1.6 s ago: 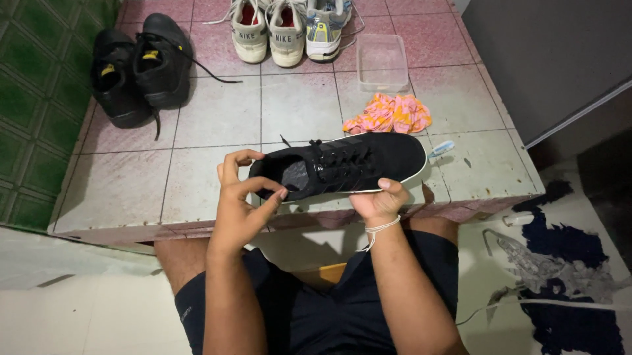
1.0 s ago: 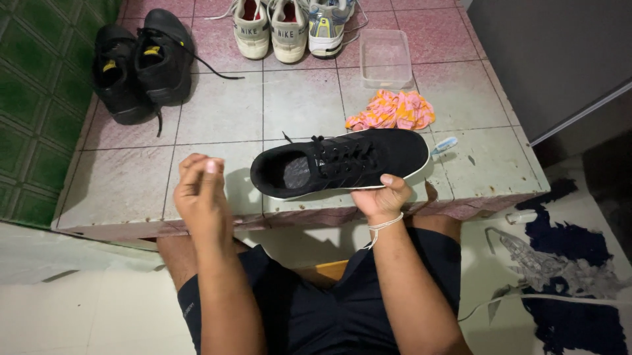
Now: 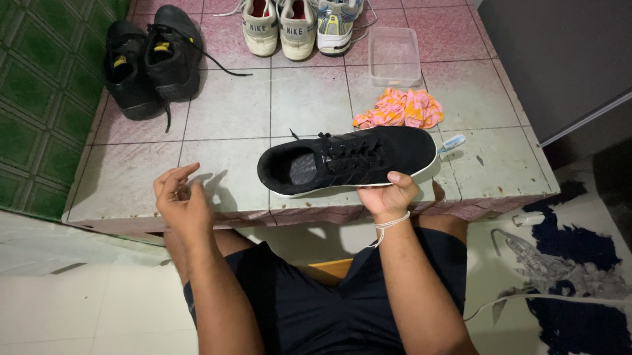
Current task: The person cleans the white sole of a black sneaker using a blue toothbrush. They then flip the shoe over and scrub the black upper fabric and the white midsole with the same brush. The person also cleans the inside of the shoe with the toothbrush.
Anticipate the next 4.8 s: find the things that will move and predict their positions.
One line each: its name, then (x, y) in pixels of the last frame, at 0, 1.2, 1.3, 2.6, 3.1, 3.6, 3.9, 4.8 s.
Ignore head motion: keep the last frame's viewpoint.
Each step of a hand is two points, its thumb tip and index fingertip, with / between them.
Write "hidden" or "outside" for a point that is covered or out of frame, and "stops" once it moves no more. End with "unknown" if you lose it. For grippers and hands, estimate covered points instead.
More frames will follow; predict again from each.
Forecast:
left hand: (203, 179)/(198, 166) (275, 185)/(275, 182) (263, 175)/(257, 179) (287, 145)/(287, 145) (303, 141)/(310, 139) (321, 154)/(323, 149) (313, 138)/(311, 141) (287, 147)/(292, 141)

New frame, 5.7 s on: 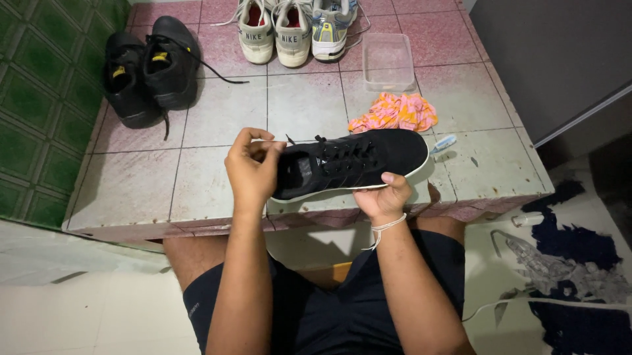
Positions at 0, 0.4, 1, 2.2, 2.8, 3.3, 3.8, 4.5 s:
black sneaker with white sole: (341, 164) (342, 161) (337, 150) (337, 144) (316, 140) (313, 142) stops
blue toothbrush: (440, 146) (441, 143) (428, 132) (430, 126) (404, 155) (332, 167) (341, 168) (379, 143)
left hand: (280, 147)/(271, 141) (299, 192)/(275, 141) (284, 157)/(261, 139) (304, 185)/(272, 143) (280, 176)/(256, 147) stops
right hand: (382, 175)/(378, 137) (384, 163)/(373, 158) (364, 158)/(366, 153) (365, 151)/(373, 143) (397, 155)/(389, 152) (343, 179)/(342, 175) (355, 178)/(352, 181) (391, 151)/(398, 140)

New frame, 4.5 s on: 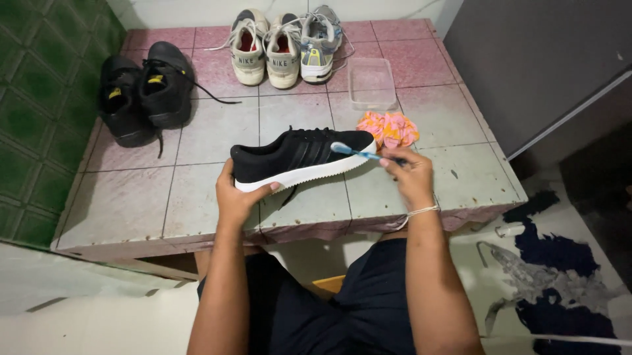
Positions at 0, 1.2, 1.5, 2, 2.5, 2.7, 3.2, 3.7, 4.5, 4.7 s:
blue toothbrush: (365, 155) (358, 155) (359, 162) (339, 165) (337, 169) (357, 154) (374, 157) (364, 164) (347, 164) (337, 166)
right hand: (377, 162)/(383, 151) (384, 151)/(391, 156) (385, 154)/(391, 157) (364, 159)/(372, 164) (357, 163)/(365, 163) (379, 154)/(386, 158) (401, 148)/(403, 153) (389, 152)/(393, 155) (373, 157)/(379, 161) (359, 157)/(365, 160)

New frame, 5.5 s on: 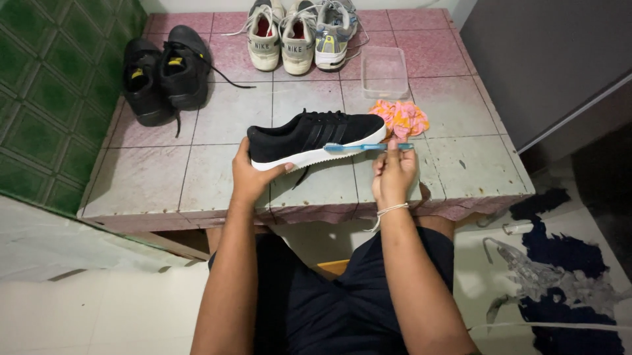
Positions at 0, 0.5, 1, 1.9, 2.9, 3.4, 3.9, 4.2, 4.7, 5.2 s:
blue toothbrush: (367, 147) (389, 142) (384, 140) (388, 143) (379, 147) (374, 139) (352, 150) (369, 151) (376, 141) (371, 139)
right hand: (393, 141)/(396, 147) (416, 140)/(417, 146) (409, 137)/(411, 143) (414, 138)/(416, 145) (390, 139)/(396, 141) (396, 146)/(404, 151) (364, 176)/(360, 160) (375, 174)/(376, 164) (385, 163)/(381, 151) (382, 159)/(376, 147)

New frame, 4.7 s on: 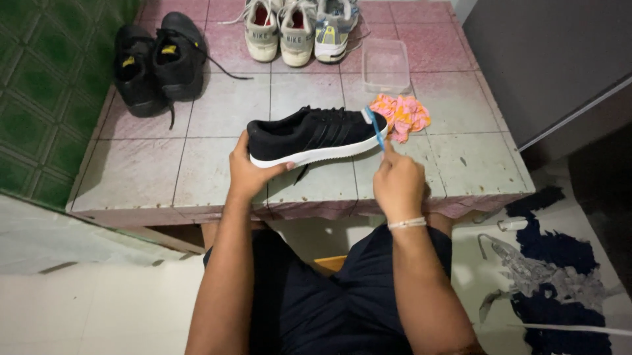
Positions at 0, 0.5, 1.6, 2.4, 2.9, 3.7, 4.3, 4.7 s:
blue toothbrush: (379, 136) (374, 133) (367, 133) (372, 143) (365, 130) (377, 162) (379, 163) (376, 157)
left hand: (292, 167)/(265, 131) (288, 169)/(268, 136) (291, 170)/(272, 141) stops
right hand: (388, 159)/(384, 146) (385, 155)/(379, 142) (379, 157)/(373, 142) (388, 166)/(381, 152) (376, 152)/(370, 138) (395, 189)/(389, 174) (392, 191)/(386, 178) (389, 188)/(381, 173)

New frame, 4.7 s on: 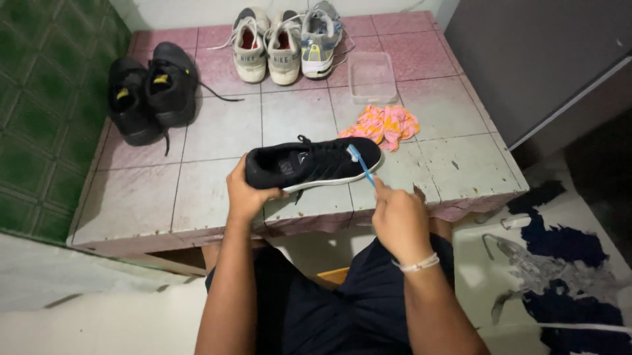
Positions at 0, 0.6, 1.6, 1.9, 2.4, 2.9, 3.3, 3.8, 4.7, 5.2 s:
blue toothbrush: (366, 171) (372, 170) (378, 182) (370, 196) (343, 195) (336, 187) (357, 177) (361, 176) (363, 159) (366, 173)
right hand: (381, 200)/(373, 186) (388, 197)/(380, 181) (394, 206)/(386, 195) (389, 208)/(382, 198) (358, 199)/(355, 195) (351, 188)/(351, 181) (373, 177)/(375, 172) (374, 174)/(379, 171) (375, 169)/(376, 165) (385, 164)/(387, 176)

